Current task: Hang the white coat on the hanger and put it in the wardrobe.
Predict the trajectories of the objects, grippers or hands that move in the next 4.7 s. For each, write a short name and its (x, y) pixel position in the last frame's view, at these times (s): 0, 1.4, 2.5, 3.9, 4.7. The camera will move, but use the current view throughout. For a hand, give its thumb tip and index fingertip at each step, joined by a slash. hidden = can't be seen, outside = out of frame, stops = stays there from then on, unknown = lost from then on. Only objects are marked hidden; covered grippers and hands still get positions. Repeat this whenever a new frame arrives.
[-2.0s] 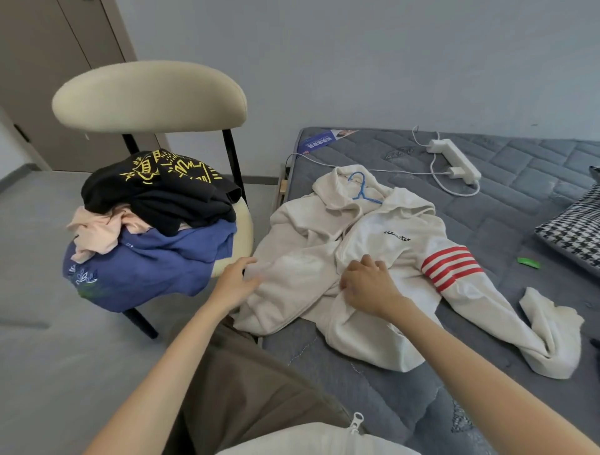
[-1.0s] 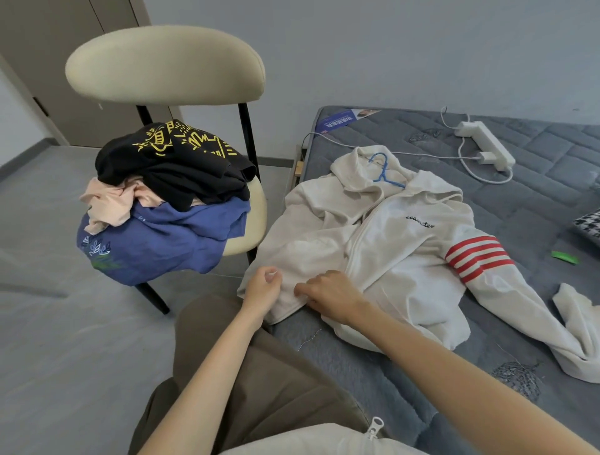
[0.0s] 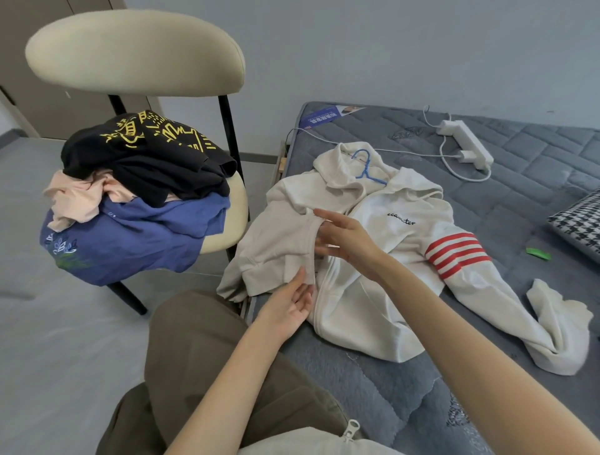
left hand: (308, 270)/(310, 273) (282, 268)/(282, 263) (292, 271)/(290, 277) (295, 274)/(295, 277) (296, 275)/(290, 282)
right hand: (322, 233)/(313, 213) (340, 290)/(323, 281) (331, 290)/(320, 284) (311, 315)/(325, 311) (312, 293)/(312, 300)

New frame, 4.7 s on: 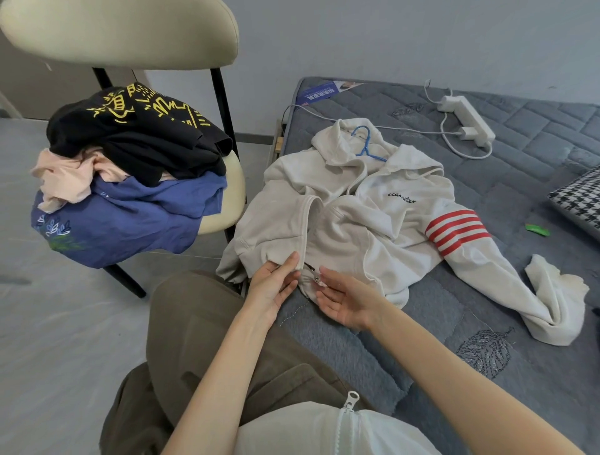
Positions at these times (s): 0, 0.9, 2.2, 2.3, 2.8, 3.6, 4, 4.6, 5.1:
left hand: (298, 253)/(292, 260) (284, 249)/(278, 255) (294, 257)/(292, 254) (293, 256)/(294, 255) (294, 252)/(291, 255) (307, 265)/(301, 260) (302, 261)/(299, 261) (296, 269)/(294, 265) (279, 277)/(278, 272)
right hand: (314, 271)/(314, 278) (313, 289)/(303, 288) (318, 287)/(314, 275) (319, 279)/(320, 268) (302, 276)/(326, 276) (314, 276)/(348, 281) (304, 298)/(306, 283) (301, 250)/(307, 255) (285, 262)/(284, 257)

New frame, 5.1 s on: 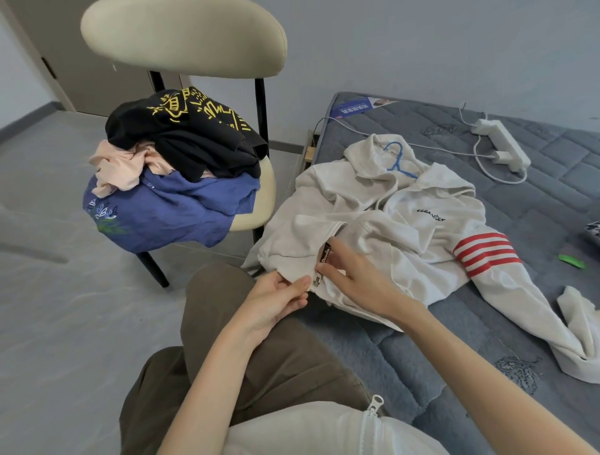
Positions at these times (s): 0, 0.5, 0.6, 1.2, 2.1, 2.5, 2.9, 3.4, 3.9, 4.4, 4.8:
white zip hoodie with red sleeve stripes: (373, 231) (371, 235) (371, 234) (367, 234) (369, 231) (366, 232) (379, 228) (380, 215) (384, 220) (374, 225) (376, 221)
left hand: (309, 278)/(309, 273) (318, 271)/(312, 293) (316, 274)/(312, 295) (303, 279)/(301, 297) (329, 260)/(313, 271) (333, 274)/(307, 271) (383, 204)/(366, 211) (368, 219)/(351, 227) (404, 198)/(380, 204) (375, 217)/(367, 232) (376, 223)/(368, 231)
right hand: (318, 263)/(317, 258) (317, 261)/(329, 262) (317, 260)/(329, 261) (342, 227)/(347, 232) (343, 225)/(351, 229) (375, 185)/(383, 189) (397, 177)/(406, 184) (424, 145)/(425, 148) (406, 147)/(410, 151) (411, 181)/(405, 167) (401, 167)/(399, 172)

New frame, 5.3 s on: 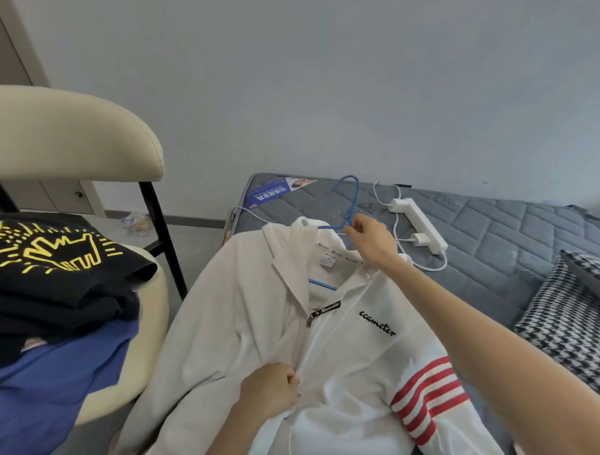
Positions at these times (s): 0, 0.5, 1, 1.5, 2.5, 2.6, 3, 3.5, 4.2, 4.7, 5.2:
white zip hoodie with red sleeve stripes: (305, 358) (329, 335) (166, 345) outside outside outside outside (181, 416) outside outside outside
blue clothes hanger: (347, 225) (356, 101) outside (152, 86) (236, 240) (238, 243) (247, 246) (275, 166) (185, 192) (85, 199) (41, 209)
left hand: (295, 371)/(285, 392) (258, 230)/(260, 219) unknown
right hand: (348, 228)/(358, 235) (359, 90)/(372, 113) unknown

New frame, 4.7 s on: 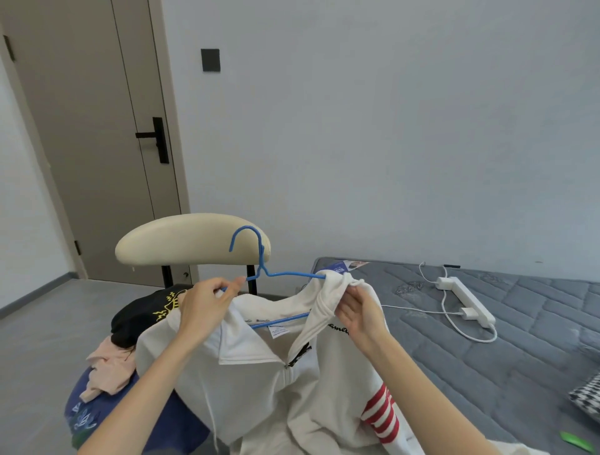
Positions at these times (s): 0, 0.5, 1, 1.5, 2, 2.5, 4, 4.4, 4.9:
white zip hoodie with red sleeve stripes: (286, 394) (279, 396) (268, 374) (207, 334) outside outside hidden hidden hidden
blue clothes hanger: (262, 273) (237, 278) (221, 242) (111, 120) hidden outside hidden hidden hidden
left hand: (240, 274)/(235, 295) (216, 282)/(217, 302) (195, 244)/(198, 265) (64, 121)/(77, 155) unknown
right hand: (349, 281)/(337, 281) (351, 272)/(349, 279) (327, 284)/(334, 266) (260, 148)/(257, 141) outside outside outside unknown

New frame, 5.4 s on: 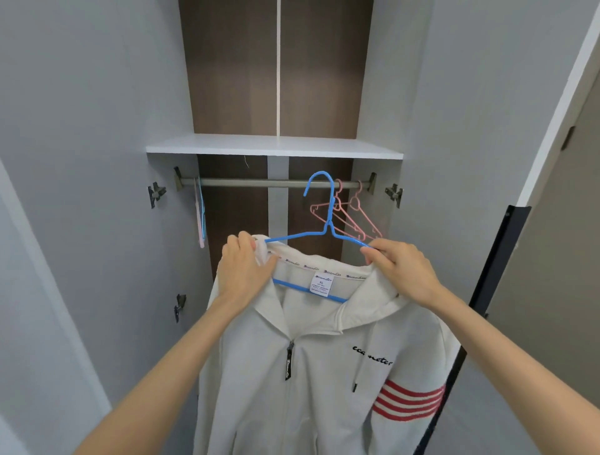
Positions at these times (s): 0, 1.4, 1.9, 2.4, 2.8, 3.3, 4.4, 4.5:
white zip hoodie with red sleeve stripes: (305, 375) (294, 377) (303, 367) (312, 379) (339, 364) (351, 351) (283, 306) (282, 304)
blue clothes hanger: (329, 231) (297, 274) (296, 263) (335, 274) (346, 251) (358, 245) (293, 220) (294, 217)
left hand: (271, 252)/(252, 249) (295, 274)/(290, 289) (299, 266)/(300, 278) (335, 277)/(334, 283) (258, 254)/(246, 253) (266, 255)/(254, 275) (243, 224)/(234, 226) (239, 220)/(231, 220)
right hand: (364, 246)/(373, 267) (389, 269)/(376, 281) (419, 290)/(413, 299) (354, 289)/(358, 304) (358, 254)/(364, 271) (369, 245)/(378, 265) (306, 224)/(313, 241) (305, 222)/(313, 240)

